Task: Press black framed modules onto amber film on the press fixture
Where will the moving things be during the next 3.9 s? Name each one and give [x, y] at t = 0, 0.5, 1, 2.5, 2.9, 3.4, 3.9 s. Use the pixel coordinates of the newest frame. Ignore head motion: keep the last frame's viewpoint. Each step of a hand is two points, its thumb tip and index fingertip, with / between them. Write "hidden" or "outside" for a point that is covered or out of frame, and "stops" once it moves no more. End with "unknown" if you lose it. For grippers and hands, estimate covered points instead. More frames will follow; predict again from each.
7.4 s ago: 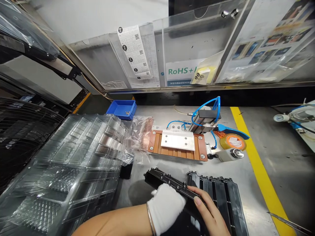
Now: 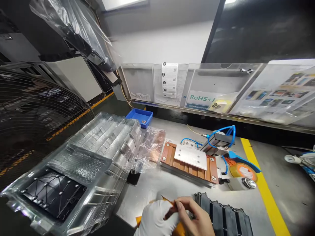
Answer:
amber film sheet on clear backing: [167, 222] [173, 212] [153, 206] [159, 179] stops
left hand: [178, 209]/[176, 217] [181, 213]/[172, 217] [153, 187]/[150, 189] [179, 151]/[176, 153] [182, 149]/[180, 151] [182, 149]/[179, 152] [177, 149]/[176, 150]

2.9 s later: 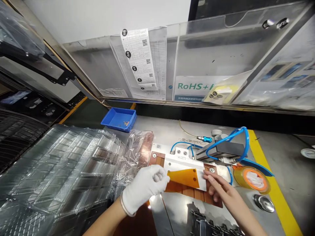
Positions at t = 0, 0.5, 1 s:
amber film piece: [184, 178] [189, 186] [184, 175]
left hand: [167, 178]/[165, 182] [168, 174]/[164, 178] [165, 167]/[163, 169]
right hand: [208, 176]/[202, 174] [214, 181]/[215, 196] [201, 170]/[211, 186]

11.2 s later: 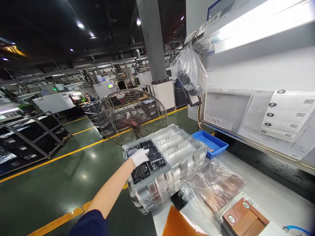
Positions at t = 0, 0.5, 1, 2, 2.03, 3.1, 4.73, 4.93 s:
amber film sheet on clear backing: [181, 225] outside outside outside outside outside stops
left hand: [151, 146]/[152, 146] outside/[168, 232] outside outside outside outside [266, 223]/[262, 220] [266, 223]/[262, 221]

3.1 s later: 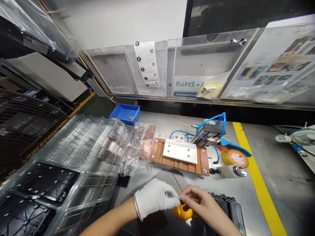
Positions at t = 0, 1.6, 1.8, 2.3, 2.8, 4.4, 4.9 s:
black framed module: hidden hidden hidden hidden hidden [179, 177] [180, 158]
amber film piece: [182, 210] [181, 152] [181, 153] [181, 152] [182, 153] [181, 154] hidden
left hand: [178, 203]/[178, 207] [165, 148]/[163, 148] [165, 147]/[163, 148] [165, 148]/[163, 147] [166, 145]/[165, 147] [177, 182]/[173, 179] [176, 167]/[174, 164]
right hand: [179, 195]/[181, 201] [196, 151]/[201, 158] [196, 150]/[201, 157] [195, 150]/[200, 157] [206, 161]/[209, 164] unknown

